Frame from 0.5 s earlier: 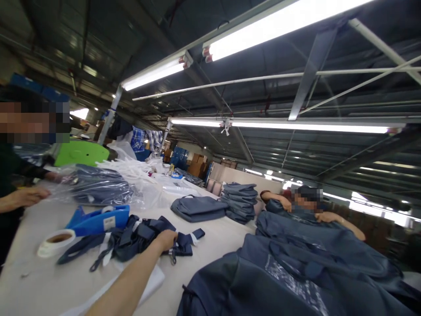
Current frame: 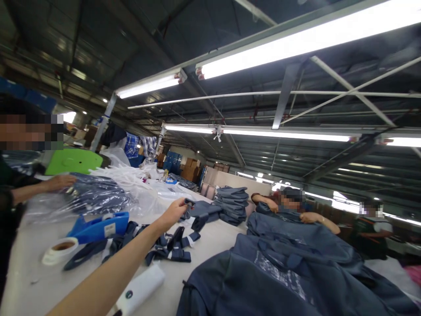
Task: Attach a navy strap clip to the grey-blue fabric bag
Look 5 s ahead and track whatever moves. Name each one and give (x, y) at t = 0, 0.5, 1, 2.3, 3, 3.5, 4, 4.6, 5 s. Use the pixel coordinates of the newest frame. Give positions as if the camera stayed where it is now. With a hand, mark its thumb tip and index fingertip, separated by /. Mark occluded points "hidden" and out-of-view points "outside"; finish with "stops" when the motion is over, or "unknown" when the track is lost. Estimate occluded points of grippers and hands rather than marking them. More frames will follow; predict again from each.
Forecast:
grey-blue fabric bag: (247, 290) (247, 290) (247, 290) (254, 315) (256, 313) (260, 310) (259, 311) (258, 305) (261, 304)
navy strap with clips: (201, 213) outside outside outside outside outside outside outside outside
left hand: (193, 204)/(193, 207) (201, 264)/(210, 249) outside/(199, 308) (179, 292)/(180, 301) outside outside outside (185, 285)/(184, 298) (194, 275)/(192, 284)

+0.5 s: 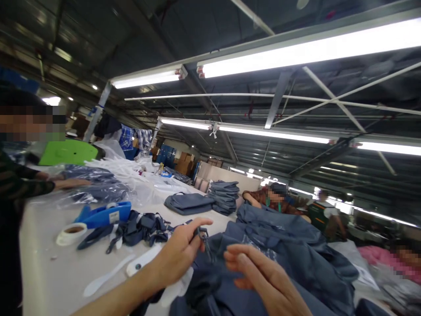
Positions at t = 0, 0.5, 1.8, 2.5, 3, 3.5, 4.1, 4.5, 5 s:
grey-blue fabric bag: (243, 285) (243, 285) (233, 268) (235, 269) (236, 266) (236, 268) (241, 264) (249, 267) (244, 268)
navy strap with clips: (205, 268) (191, 291) (168, 288) (167, 286) (165, 284) (165, 282) (173, 285) (177, 282) (175, 287)
left hand: (205, 234)/(210, 225) (191, 283)/(203, 262) (182, 262)/(182, 269) (188, 304)/(189, 304) (189, 308)/(187, 307) (188, 303)/(186, 306) (186, 258)/(185, 267) (192, 252)/(190, 258) (191, 259)/(190, 264)
right hand: (238, 255)/(225, 253) (208, 255)/(210, 270) (195, 267)/(198, 269) (200, 284)/(199, 272) (199, 280)/(198, 268) (195, 262)/(192, 252) (199, 261)/(194, 253) stops

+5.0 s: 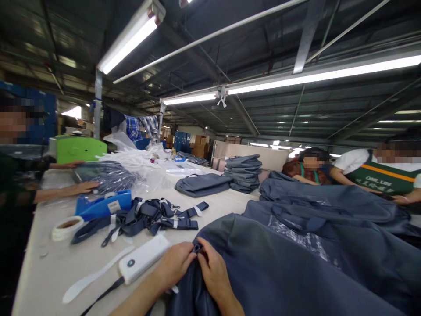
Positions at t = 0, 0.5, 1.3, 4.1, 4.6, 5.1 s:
grey-blue fabric bag: (266, 272) (269, 273) (271, 270) (268, 265) (264, 285) outside
navy strap with clips: (172, 288) (171, 290) (172, 279) (181, 245) (178, 250) (275, 299)
left hand: (193, 252)/(194, 257) (191, 250)/(191, 257) (191, 261)/(191, 270) unknown
right hand: (202, 255)/(197, 241) (203, 256)/(200, 247) (197, 260)/(191, 262) (187, 249)/(195, 232) (155, 288)/(175, 236) (242, 246)/(232, 266)

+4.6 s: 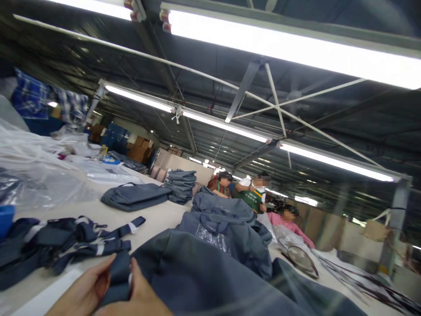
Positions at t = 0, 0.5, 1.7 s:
grey-blue fabric bag: (201, 281) (194, 309) (206, 306)
navy strap with clips: (118, 279) (208, 286) outside
left hand: (122, 258)/(126, 256) outside outside
right hand: outside/(114, 263) (190, 254)/(179, 275) outside

